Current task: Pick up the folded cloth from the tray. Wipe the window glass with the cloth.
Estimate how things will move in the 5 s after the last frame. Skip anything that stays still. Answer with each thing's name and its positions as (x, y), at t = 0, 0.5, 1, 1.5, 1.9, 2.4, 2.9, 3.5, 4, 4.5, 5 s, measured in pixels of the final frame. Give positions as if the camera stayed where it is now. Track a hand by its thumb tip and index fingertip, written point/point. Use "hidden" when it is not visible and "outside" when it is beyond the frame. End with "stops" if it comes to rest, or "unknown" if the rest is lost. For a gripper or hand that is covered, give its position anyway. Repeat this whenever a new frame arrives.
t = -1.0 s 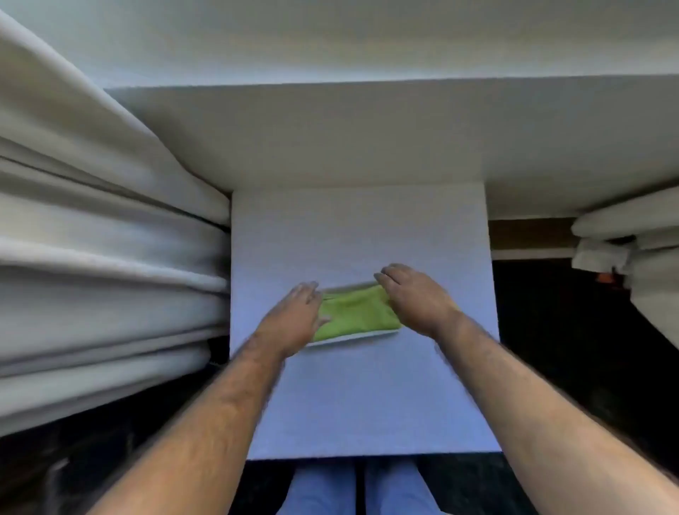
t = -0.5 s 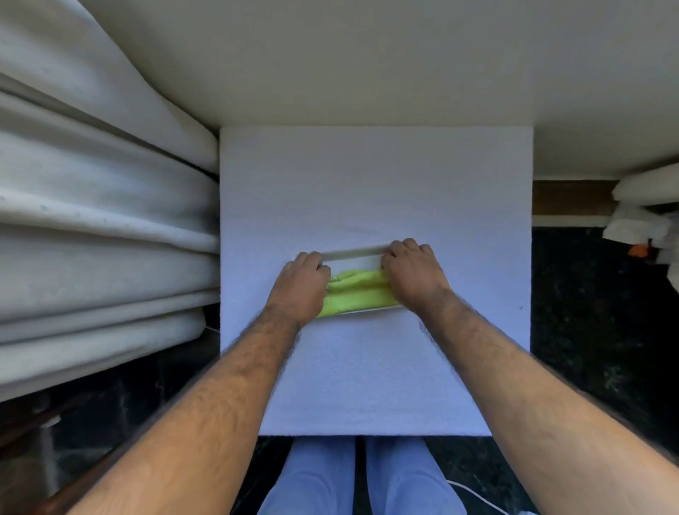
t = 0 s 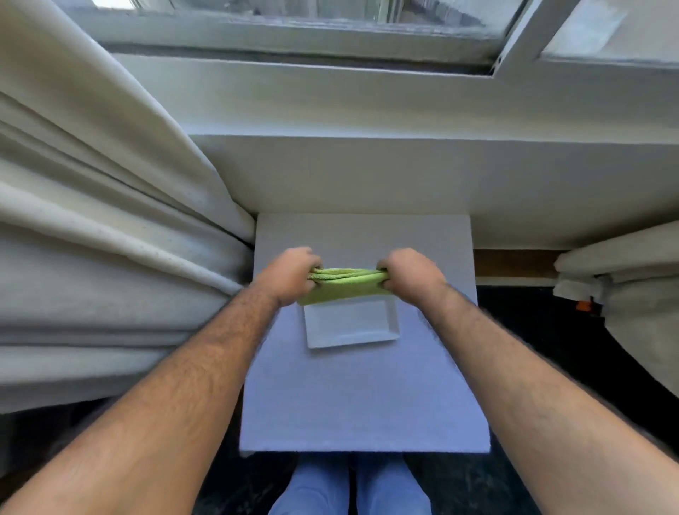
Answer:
folded green cloth: (346, 285) outside hidden hidden hidden hidden hidden hidden hidden hidden hidden
left hand: (313, 282)/(315, 277) outside unknown
right hand: (390, 280)/(386, 279) outside unknown

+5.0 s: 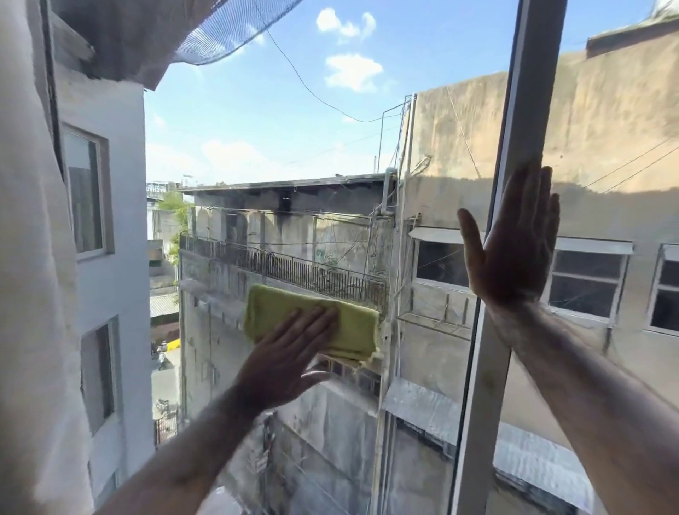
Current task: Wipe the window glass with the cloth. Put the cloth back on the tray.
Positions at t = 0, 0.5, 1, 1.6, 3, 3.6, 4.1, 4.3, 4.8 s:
folded green cloth: (313, 324) (354, 229) (239, 198) (253, 250) (341, 225) (353, 243) (339, 410) outside outside
left hand: (331, 368)/(330, 317) (388, 268)/(373, 218) (289, 201)/(244, 175) (302, 275)/(267, 234) (351, 232)/(358, 207) (345, 232)/(332, 217) (290, 428)/(292, 400) outside outside
right hand: (468, 206)/(535, 163) (469, 205)/(534, 165) (473, 203)/(534, 163) (473, 205)/(534, 164) (470, 206)/(534, 166) (445, 218)/(510, 167) (371, 394)/(381, 393) (368, 508)/outside outside

